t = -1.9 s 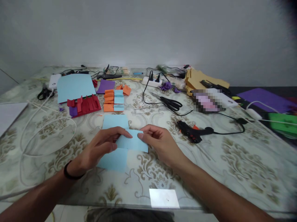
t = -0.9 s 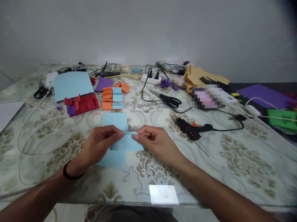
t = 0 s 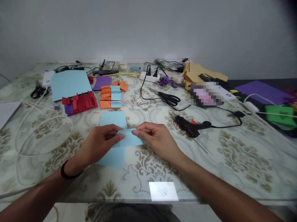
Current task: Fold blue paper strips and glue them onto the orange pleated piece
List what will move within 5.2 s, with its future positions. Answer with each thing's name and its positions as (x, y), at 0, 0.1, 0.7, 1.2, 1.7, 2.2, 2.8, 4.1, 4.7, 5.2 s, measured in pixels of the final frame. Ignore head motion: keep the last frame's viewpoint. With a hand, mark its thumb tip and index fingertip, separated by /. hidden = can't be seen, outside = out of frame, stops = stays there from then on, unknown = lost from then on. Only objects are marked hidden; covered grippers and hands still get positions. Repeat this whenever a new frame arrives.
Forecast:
small light blue paper strip: (129, 138) (129, 141) (127, 147) (127, 146) (125, 152) (123, 160) (129, 147) (127, 152) (125, 136) (127, 136)
left hand: (125, 136)/(124, 135) (127, 139)/(124, 141) (129, 144)/(120, 151) (127, 145)/(114, 148) (127, 141)/(120, 152) (126, 144)/(121, 155) (126, 136)/(119, 147) (126, 140)/(127, 146) (122, 127)/(120, 130) (125, 133)/(123, 135)
right hand: (132, 132)/(134, 134) (131, 134)/(133, 137) (129, 140)/(130, 144) (130, 136)/(131, 140) (130, 139)/(131, 141) (135, 147)/(137, 146) (129, 138)/(137, 141) (129, 140)/(129, 143) (125, 156)/(118, 133) (126, 151)/(124, 148)

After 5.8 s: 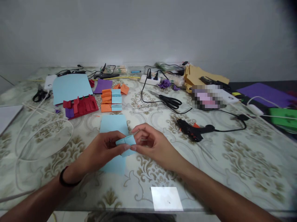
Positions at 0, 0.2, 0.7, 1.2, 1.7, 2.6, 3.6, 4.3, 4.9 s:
small light blue paper strip: (126, 144) (126, 145) (128, 146) (127, 151) (129, 151) (133, 139) (129, 128) (129, 133) (128, 135)
black hot glue gun with orange trigger: (190, 130) (190, 130) (190, 130) (190, 130) (190, 130) (190, 130) (190, 130) (190, 130) (199, 125)
left hand: (129, 145)/(127, 148) (128, 143)/(126, 149) (128, 142)/(124, 150) (126, 142)/(123, 150) (127, 145)/(126, 151) (127, 145)/(131, 133) (127, 137)/(127, 127) (123, 138)/(124, 134) (122, 136)/(122, 135)
right hand: (129, 147)/(132, 134) (129, 146)/(130, 136) (128, 142)/(131, 145) (128, 145)/(132, 149) (132, 142)/(133, 148) (145, 124)/(140, 123) (136, 132)/(132, 127) (136, 140)/(132, 133) (159, 129)/(150, 128)

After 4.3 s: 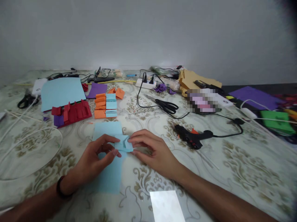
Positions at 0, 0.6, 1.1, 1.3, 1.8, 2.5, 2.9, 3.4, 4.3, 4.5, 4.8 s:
small light blue paper strip: (124, 144) (122, 145) (122, 143) (121, 144) (120, 143) (123, 147) (127, 145) (125, 147) (127, 152) (126, 151) (127, 154)
black hot glue gun with orange trigger: (188, 136) (196, 131) (202, 127) (221, 119) (202, 127) (198, 129) stops
left hand: (117, 149)/(118, 144) (116, 147)/(117, 145) (113, 146)/(116, 142) (113, 146)/(115, 141) (117, 148)/(116, 141) (119, 151)/(119, 144) (122, 153)/(121, 143) (119, 152)/(120, 143) (122, 156)/(122, 149) (120, 153)/(119, 151) (122, 155)/(120, 154)
right hand: (131, 151)/(127, 144) (156, 139)/(147, 138) (202, 135)/(202, 132) (227, 125)/(217, 129) (210, 125)/(206, 141) (130, 160)/(125, 139) (131, 155)/(132, 140) (133, 154)/(130, 146) (136, 147)/(133, 152) (129, 162)/(130, 151) (132, 155)/(131, 150)

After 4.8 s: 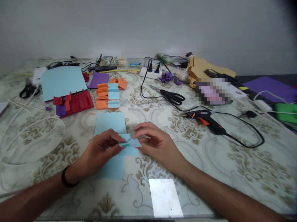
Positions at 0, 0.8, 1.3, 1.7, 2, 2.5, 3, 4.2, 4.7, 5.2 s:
small light blue paper strip: (129, 144) (131, 146) (130, 145) (130, 146) (130, 148) (132, 147) (129, 146) (126, 146) (128, 150) (132, 152)
left hand: (125, 145)/(123, 143) (124, 142)/(117, 148) (126, 145)/(118, 147) (126, 146)/(118, 148) (126, 145)/(116, 148) (127, 143)/(119, 147) (126, 141)/(117, 142) (128, 145)/(122, 152) (130, 151)/(116, 159) (126, 147)/(126, 152)
right hand: (135, 145)/(134, 140) (131, 143)/(139, 146) (129, 149)/(134, 144) (129, 150)/(138, 149) (130, 146)/(140, 148) (129, 144)/(142, 137) (129, 143)/(137, 134) (127, 149)/(133, 151) stops

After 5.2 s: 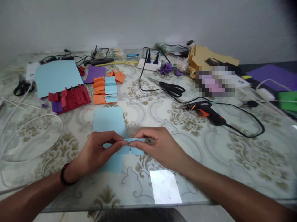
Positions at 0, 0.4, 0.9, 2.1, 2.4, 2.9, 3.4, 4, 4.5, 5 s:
small light blue paper strip: (131, 146) (131, 148) (130, 151) (129, 143) (125, 148) (124, 147) (130, 197) (137, 213) (138, 200) (127, 147)
left hand: (124, 141)/(125, 146) (125, 144)/(128, 146) (126, 146)/(126, 151) (124, 143)/(117, 150) (127, 147)/(121, 154) (125, 146)/(120, 152) (133, 197)/(127, 191) (137, 218)/(132, 217) (136, 197)/(141, 196) (127, 145)/(125, 152)
right hand: (127, 143)/(132, 145) (126, 146)/(128, 147) (128, 150)/(131, 153) (127, 145)/(134, 149) (124, 154)/(137, 153) (125, 152)/(138, 153) (129, 146)/(123, 150) (125, 158)/(121, 165) (126, 150)/(127, 157) (125, 151)/(137, 152)

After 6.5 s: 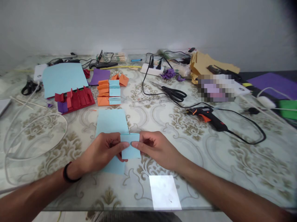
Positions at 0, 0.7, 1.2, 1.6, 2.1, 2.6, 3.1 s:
small light blue paper strip: (130, 146) (126, 143) (129, 149) (129, 155) (128, 157) (130, 154) (128, 140)
left hand: (129, 143)/(118, 154) (128, 145)/(129, 147) (130, 151)/(130, 152) (129, 156)/(134, 155) (130, 159)/(134, 161) (131, 156)/(133, 159) (127, 142)/(125, 147)
right hand: (129, 144)/(142, 151) (130, 145)/(141, 152) (131, 150)/(133, 149) (131, 156)/(132, 156) (132, 157)/(132, 159) (133, 152)/(135, 155) (132, 147)/(138, 153)

